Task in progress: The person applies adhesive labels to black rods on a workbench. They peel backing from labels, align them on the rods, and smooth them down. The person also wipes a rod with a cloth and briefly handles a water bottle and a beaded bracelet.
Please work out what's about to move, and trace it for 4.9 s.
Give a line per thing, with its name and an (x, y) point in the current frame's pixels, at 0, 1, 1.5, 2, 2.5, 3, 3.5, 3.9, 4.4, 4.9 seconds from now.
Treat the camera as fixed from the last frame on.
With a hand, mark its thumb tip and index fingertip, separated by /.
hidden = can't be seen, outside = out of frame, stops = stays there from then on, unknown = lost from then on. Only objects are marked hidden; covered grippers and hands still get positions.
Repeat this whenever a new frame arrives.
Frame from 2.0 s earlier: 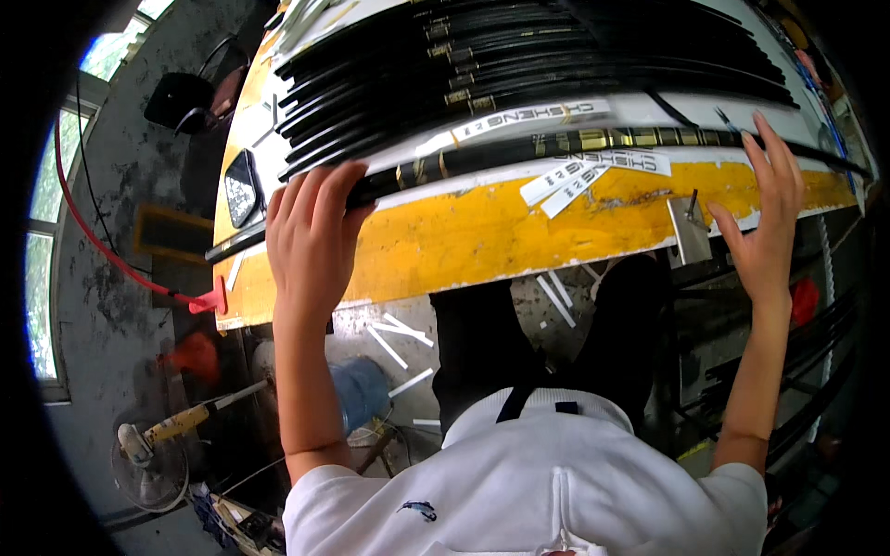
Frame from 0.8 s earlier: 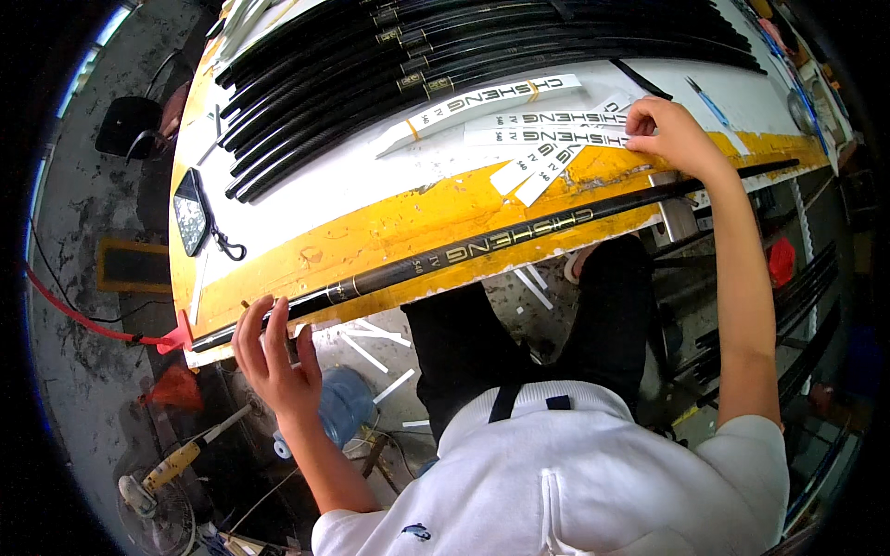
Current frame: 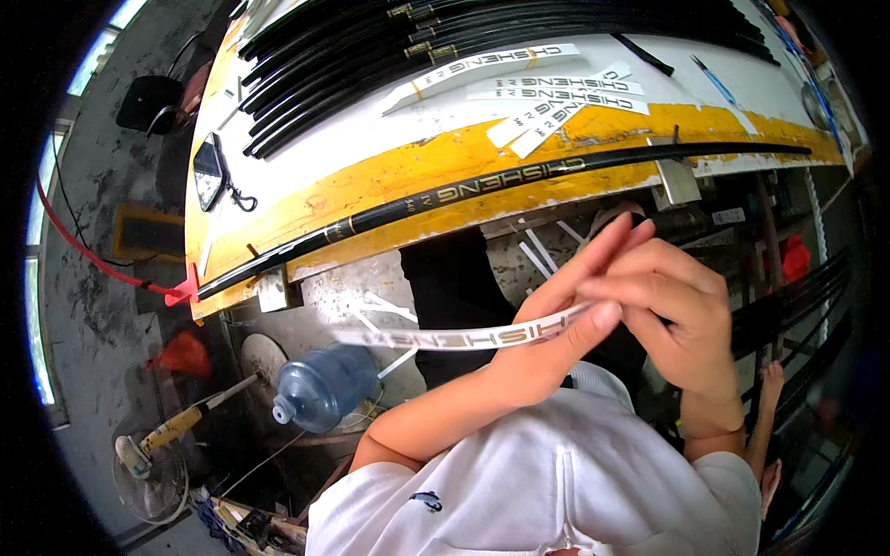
gold-lettered CHISHENG label: (466, 336) (486, 351) (469, 354) (495, 359) (467, 310) (495, 323) (487, 320) (489, 310) (502, 234) (482, 210)
white label backing strip: hidden hidden hidden (481, 377) (376, 337) (425, 309) (366, 305) (325, 302) hidden hidden
left hand: (611, 326)/(620, 214) (598, 310)/(605, 240) (581, 296)/(582, 285) (534, 290)/(533, 300) (436, 293)/(419, 286) (376, 324)/(367, 302) (388, 324)/(383, 323) (395, 335)/(392, 344) (398, 261)/(385, 272) (386, 233)/(379, 246)
right hand: (620, 297)/(605, 274) (619, 300)/(625, 277) (601, 306)/(604, 294) (593, 297)/(589, 299) (613, 289)/(599, 293) (625, 274)/(613, 287) (598, 276)/(593, 289) (608, 256)/(619, 260) (635, 205)/(644, 193) (614, 173)/(627, 151)

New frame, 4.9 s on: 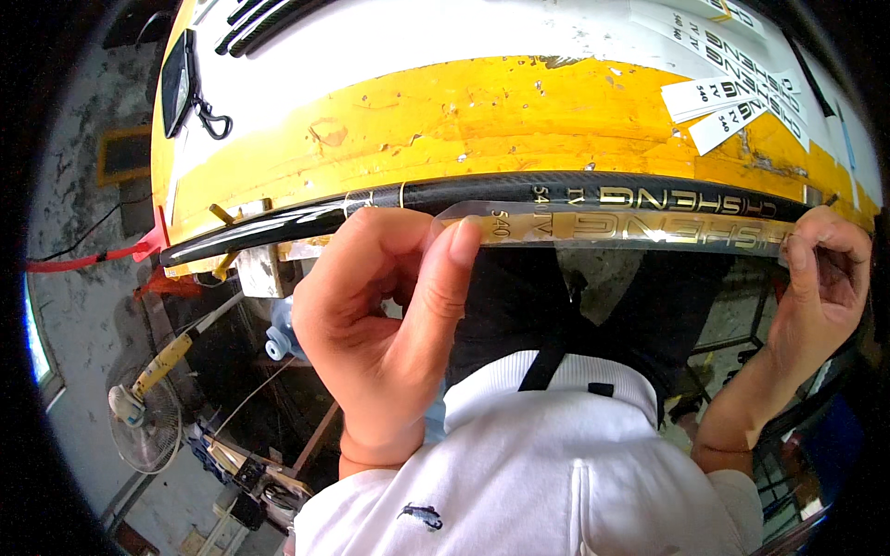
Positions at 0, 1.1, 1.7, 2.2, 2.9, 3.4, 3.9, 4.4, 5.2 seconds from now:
gold-lettered CHISHENG label: (640, 228) (648, 207) (655, 216) (644, 208) (640, 209) (635, 211) (646, 233) (641, 214) (661, 303)
left hand: (472, 233)/(452, 254) (511, 206)/(481, 235) unknown
right hand: (791, 240)/(819, 234) (788, 213)/(813, 199) (791, 214)/(807, 201) (793, 212)/(807, 202) (788, 214)/(804, 203) (783, 220)/(804, 207) (814, 264)/(842, 257) (799, 224)/(808, 213) (832, 303)/(858, 286)

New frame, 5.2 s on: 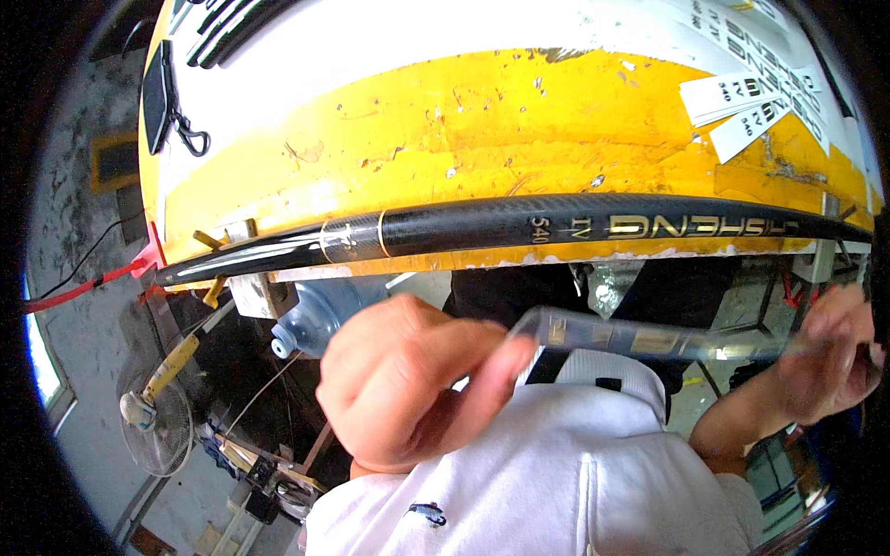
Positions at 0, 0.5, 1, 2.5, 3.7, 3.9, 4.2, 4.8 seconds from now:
black rod with gold lettering: (634, 220) (634, 218) (655, 281) stops
gold-lettered CHISHENG label: (667, 342) (709, 503) (659, 488) (694, 286) (654, 224) (656, 225) (649, 228) (648, 229)
left hand: (524, 335)/(488, 340) (435, 251)/(409, 221) (548, 484)/(575, 379) (499, 309)/(471, 331) (489, 236)/(461, 269) (487, 236)/(459, 270) (489, 241)/(462, 271) (486, 241)/(456, 266)
right hand: (846, 338)/(874, 321) (770, 528)/(792, 513) (715, 532)/(740, 524) (832, 259)/(858, 251) (801, 216)/(831, 198) (803, 218)/(832, 200) (807, 225)/(829, 205) (806, 227)/(827, 207)

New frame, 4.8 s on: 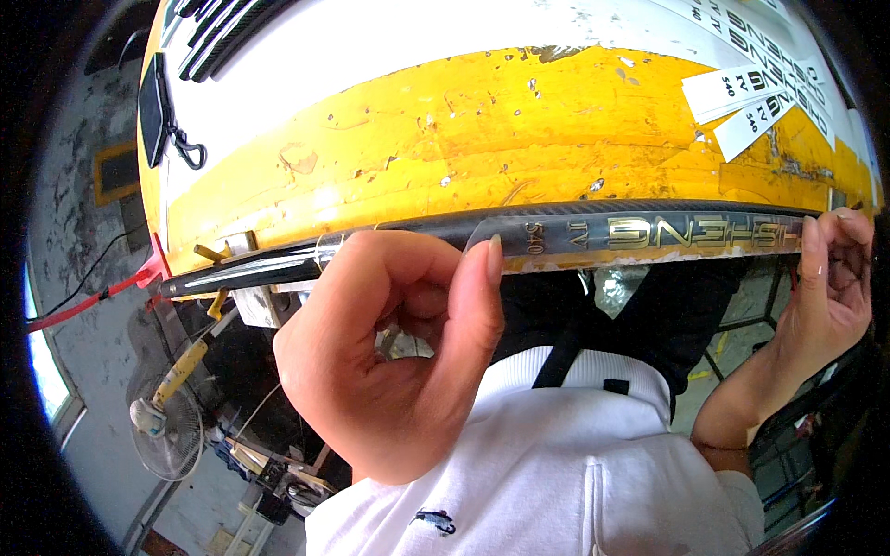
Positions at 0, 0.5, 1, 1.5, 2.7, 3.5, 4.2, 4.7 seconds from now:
gold-lettered CHISHENG label: (654, 234) (649, 232) (649, 237) (656, 236) (653, 229) (645, 237) (643, 237) (631, 244)
left hand: (489, 249)/(458, 275) (483, 251)/(454, 276) (474, 253)/(445, 279) (462, 246)/(436, 280) (485, 249)/(383, 249) (415, 285)/(492, 270) (513, 278)/(561, 269) (509, 259)/(577, 262)
right hand: (813, 229)/(834, 210) (811, 225)/(830, 210) (806, 229)/(828, 210) (806, 227)/(830, 212) (797, 231)/(836, 191) (799, 224)/(839, 195) (805, 230)/(849, 202) unknown

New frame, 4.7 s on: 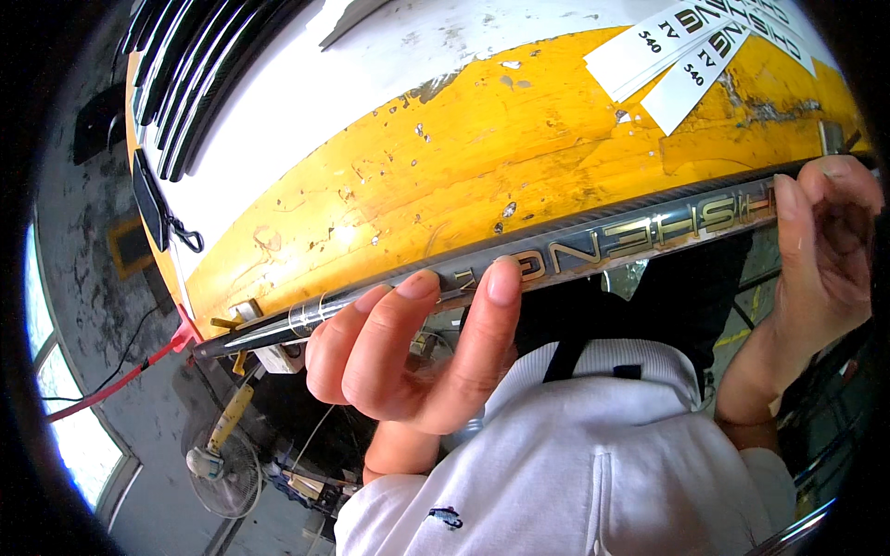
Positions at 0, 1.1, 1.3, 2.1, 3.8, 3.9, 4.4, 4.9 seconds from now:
gold-lettered CHISHENG label: (581, 250) (581, 247) (579, 247) (574, 246) (594, 247) (601, 246) (619, 233) (619, 234)
left hand: (463, 290)/(519, 285) (533, 277)/(449, 251) (500, 289)/(473, 259) (483, 284)/(553, 279) (499, 276)/(577, 263) (506, 279)/(583, 262) (515, 251)/(604, 246) (517, 258)/(604, 249)

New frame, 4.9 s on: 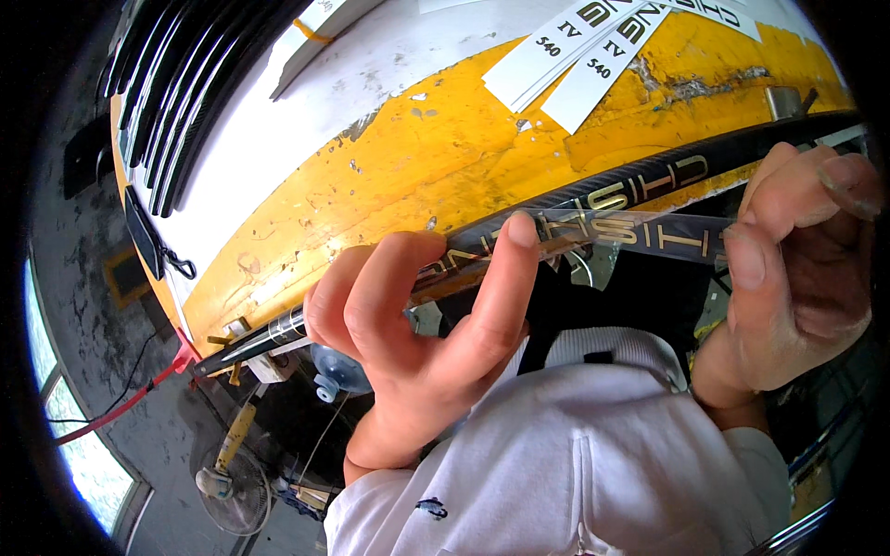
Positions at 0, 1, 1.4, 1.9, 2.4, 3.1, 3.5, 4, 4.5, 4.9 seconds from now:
gold-lettered CHISHENG label: (549, 231) (539, 222) (568, 223) (763, 282) (772, 313) (509, 297) (541, 234) (547, 226) (550, 237) (547, 236)
blue tweezers: hidden hidden hidden hidden hidden hidden (804, 297) (646, 318) (597, 263) (591, 255)
left hand: (460, 262)/(528, 246) (440, 285)/(495, 255) (460, 328)/(476, 236) (776, 368)/(850, 240) (750, 304)/(768, 291) (770, 231)/(785, 195) (777, 128)/(782, 101) (763, 120)/(762, 87) (748, 121)/(753, 80) (747, 94)/(748, 47)

